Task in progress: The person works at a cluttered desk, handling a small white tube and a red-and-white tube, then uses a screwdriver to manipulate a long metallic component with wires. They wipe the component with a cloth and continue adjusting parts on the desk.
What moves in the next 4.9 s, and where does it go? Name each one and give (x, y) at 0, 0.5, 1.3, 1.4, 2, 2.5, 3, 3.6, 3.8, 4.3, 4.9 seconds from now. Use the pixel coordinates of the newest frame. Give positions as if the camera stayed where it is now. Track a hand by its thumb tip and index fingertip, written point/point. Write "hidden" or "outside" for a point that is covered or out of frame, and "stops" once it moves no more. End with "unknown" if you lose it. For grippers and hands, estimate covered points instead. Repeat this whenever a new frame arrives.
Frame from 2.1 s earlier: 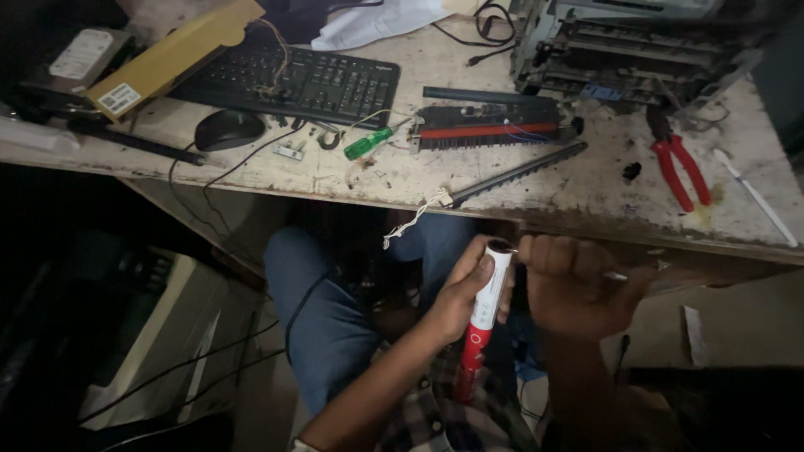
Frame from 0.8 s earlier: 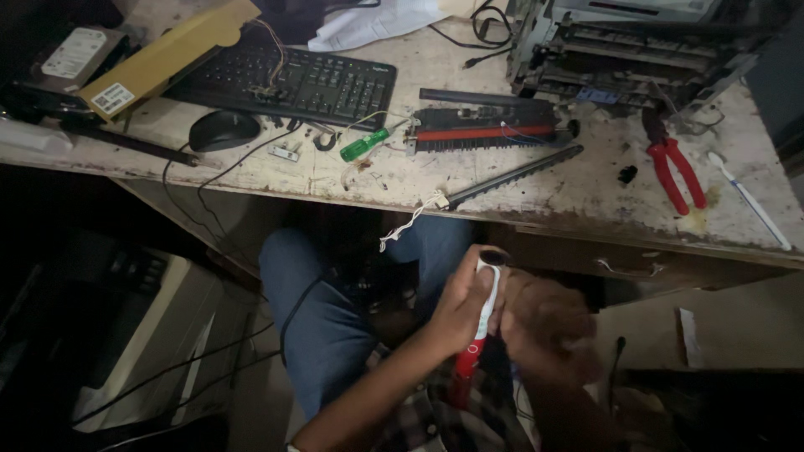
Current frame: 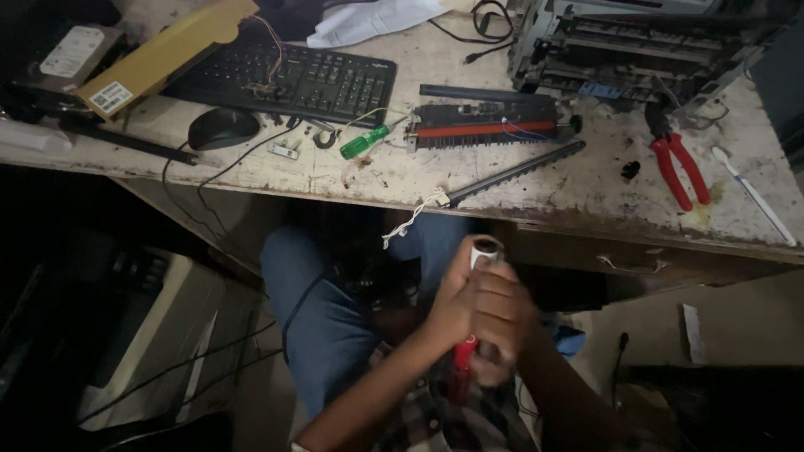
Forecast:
red-and-white cardboard tube: (470, 329) (456, 311) (441, 323) (429, 309) (354, 278) (331, 280) (391, 280) (394, 288) (380, 287) (370, 259) (364, 254)
thin metal screwdriver shaft: hidden (525, 255) (528, 225) (512, 219) (361, 207) (366, 176) (493, 173) (627, 169) stops
left hand: (488, 259)/(497, 249) (460, 236)/(489, 249) (453, 267)/(478, 284) (428, 258)/(461, 264) (334, 261)/(368, 242) (297, 259)/(333, 240) (373, 263)/(399, 244) (413, 276)/(439, 261) (408, 275)/(431, 260) (457, 269)/(457, 251) (462, 263)/(447, 249)
right hand: (466, 349)/(477, 323) (488, 249)/(488, 240) (544, 208)/(539, 215) (513, 215)/(509, 217) (362, 223)/(356, 194) (349, 169)/(351, 153) (622, 201)/(612, 175) (441, 397)/(479, 369) (403, 388)/(442, 361) (449, 404)/(477, 356) (595, 304)/(546, 336)

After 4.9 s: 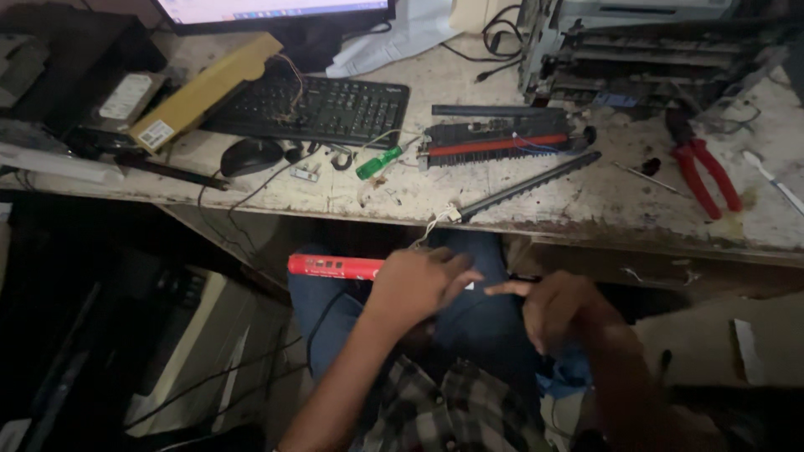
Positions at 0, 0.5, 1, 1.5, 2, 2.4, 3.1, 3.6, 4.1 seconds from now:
red-and-white cardboard tube: (381, 271) (387, 277) (398, 282) (403, 288) (399, 299) stops
left hand: (477, 279)/(463, 266) (480, 284)/(469, 271) (494, 298)/(476, 288) (496, 293)/(476, 289) (479, 292)/(466, 290) (476, 295)/(463, 294) (475, 287)/(456, 294) (474, 284)/(454, 292) (487, 285)/(468, 284)
right hand: (610, 321)/(565, 353) (511, 418)/(507, 376) (537, 419)/(504, 380) (518, 430)/(499, 376) (509, 429)/(500, 370) (484, 326)/(506, 318) (488, 299)/(503, 299) (487, 295)/(501, 295) (494, 281)/(508, 276)

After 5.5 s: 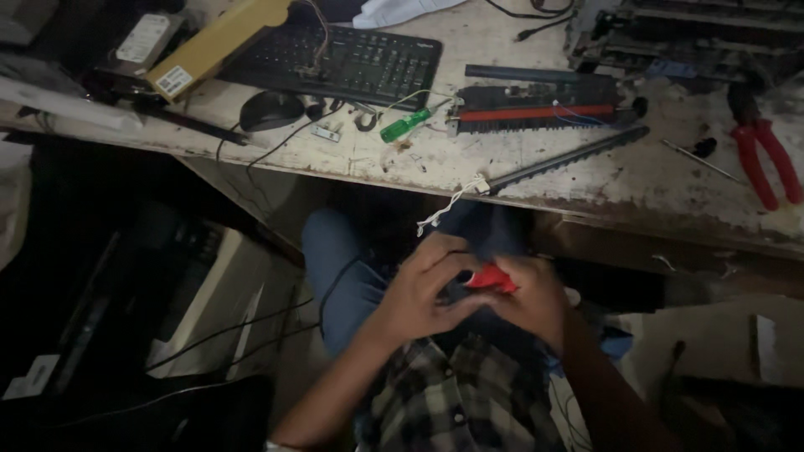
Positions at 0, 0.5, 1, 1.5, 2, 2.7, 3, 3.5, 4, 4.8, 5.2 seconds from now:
red-and-white cardboard tube: (518, 284) (511, 293) (485, 300) (481, 307) (488, 313) (479, 314) (467, 307) (474, 296) (459, 269) hidden hidden
blue-grey fuser film sleeve: hidden hidden hidden (604, 325) (661, 321) (650, 302) (625, 275) (406, 156) (370, 192) (456, 219) (476, 251)
white rolled paper insert: hidden hidden hidden hidden hidden hidden hidden (482, 243) (443, 254) (460, 167) (537, 234)
left hand: (489, 299)/(478, 262) (461, 277)/(439, 281) (392, 227)/(381, 246) (376, 226)/(386, 246) (388, 202)/(390, 178) (402, 149)/(401, 103) (570, 324)/(574, 270) (437, 189)/(451, 184) (367, 201)/(391, 191) (460, 245)/(474, 240) (468, 263)/(469, 250)
right hand: (480, 290)/(490, 274) (464, 301)/(468, 282) (431, 300)/(445, 281) (437, 312)/(441, 304) (442, 319)/(437, 307) (438, 321)/(441, 323) (418, 321)/(417, 319) (419, 298)/(420, 295) (398, 267)/(396, 248) (495, 265)/(506, 254) (493, 327)/(535, 316)

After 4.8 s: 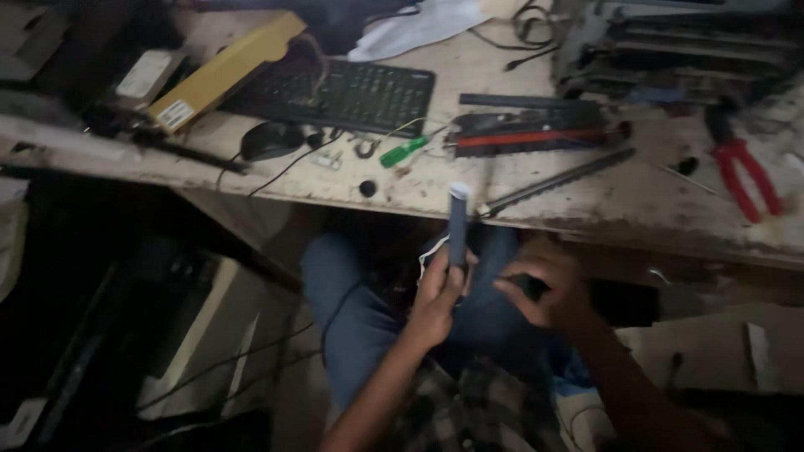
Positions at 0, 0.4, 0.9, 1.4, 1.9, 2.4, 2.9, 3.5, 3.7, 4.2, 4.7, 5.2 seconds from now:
blue-grey fuser film sleeve: (457, 241) (479, 273) (458, 275) (446, 284) (394, 263) (443, 264) (613, 214) (681, 170) (678, 134) (695, 126) (664, 125) (658, 127)
white rolled paper insert: (460, 191) (531, 255) (542, 270) (554, 287) (713, 316) hidden hidden (613, 366) stops
long metal heater bar with wires: (559, 181) (559, 181) (559, 181) (559, 181) (559, 181) (559, 181) (559, 181) (533, 188) (518, 183) (523, 71) (515, 74) (514, 70)
left hand: (463, 267)/(476, 261) (472, 284)/(472, 271) (458, 286)/(451, 270) (442, 293)/(427, 278) (391, 271)/(381, 261) (441, 275)/(435, 266) (537, 250)/(530, 212) (470, 226)/(464, 203) (431, 221)/(416, 193) (431, 129)/(417, 115) stops
right hand: (497, 286)/(507, 274) (501, 347)/(542, 335) (504, 354)/(530, 333) (680, 340)/(644, 299) (767, 274)/(777, 278) (660, 280)/(670, 267) (596, 215)/(583, 203) (657, 170)/(676, 165) (665, 131)/(676, 123) (679, 120)/(698, 102) (649, 121)/(667, 104) (645, 124)/(664, 107)

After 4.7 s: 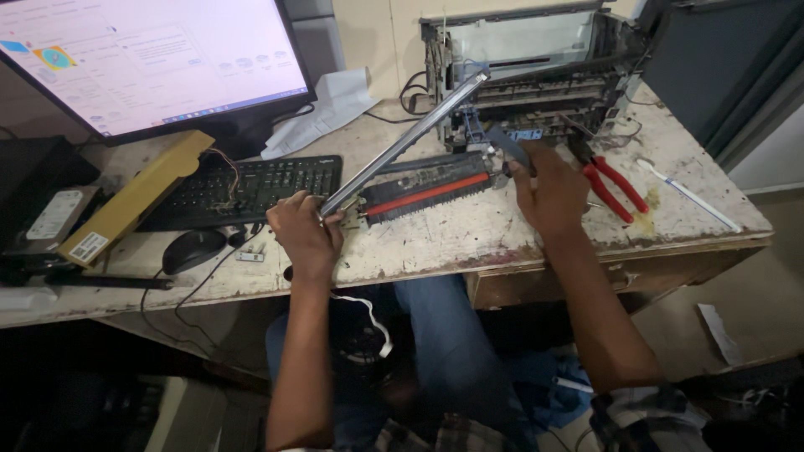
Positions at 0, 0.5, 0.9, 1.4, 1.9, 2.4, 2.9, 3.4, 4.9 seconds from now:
blue-grey fuser film sleeve: (528, 161) (525, 163) (525, 160) (524, 159) (525, 168) (531, 169) (541, 164) (538, 169) (435, 284)
long metal heater bar with wires: (402, 144) (399, 142) (398, 142) (401, 144) (410, 175) (396, 180) (416, 182) (431, 189) (339, 370)
left hand: (340, 205)/(321, 199) (341, 204)/(319, 199) (342, 204)/(319, 199) (342, 207)/(321, 199) (336, 220)/(323, 210) (324, 232)/(312, 222) (342, 228)/(331, 210) (353, 226)/(338, 211) (197, 422)/(151, 430)
right hand: (515, 161)/(525, 144) (514, 163)/(524, 147) (514, 162)/(523, 146) (512, 162)/(522, 146) (514, 168)/(521, 150) (516, 168)/(526, 148) (528, 162)/(537, 146) (524, 160)/(533, 149) (431, 302)/(417, 289)

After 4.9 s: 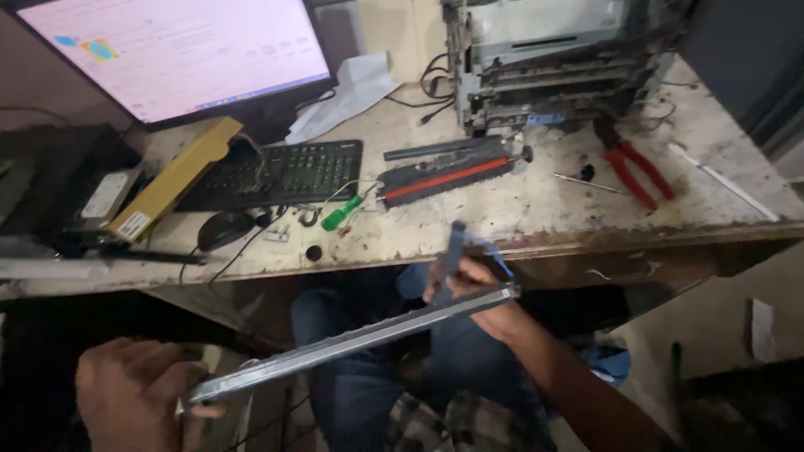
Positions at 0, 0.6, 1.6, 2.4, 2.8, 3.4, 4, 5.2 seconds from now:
blue-grey fuser film sleeve: (450, 266) (466, 202) (513, 248) (481, 266) (488, 272) (481, 261) (469, 247) (473, 247)
long metal heater bar with wires: (354, 343) (290, 330) (256, 302) (260, 309) (267, 315) (291, 305) (304, 289) (292, 279)
left hand: (225, 381)/(187, 386) (146, 391)/(105, 387) (99, 387)/(41, 375) (122, 376)/(47, 393) (121, 379)/(59, 386) (136, 378)/(84, 366) (178, 352)/(128, 353) (152, 353)/(111, 347)
right hand: (445, 283)/(432, 270) (455, 211)/(449, 184) (497, 257)/(488, 214) (456, 276)/(447, 248) (454, 275)/(453, 256) (451, 256)/(458, 253) (446, 240)/(456, 233) (442, 239)/(453, 232)

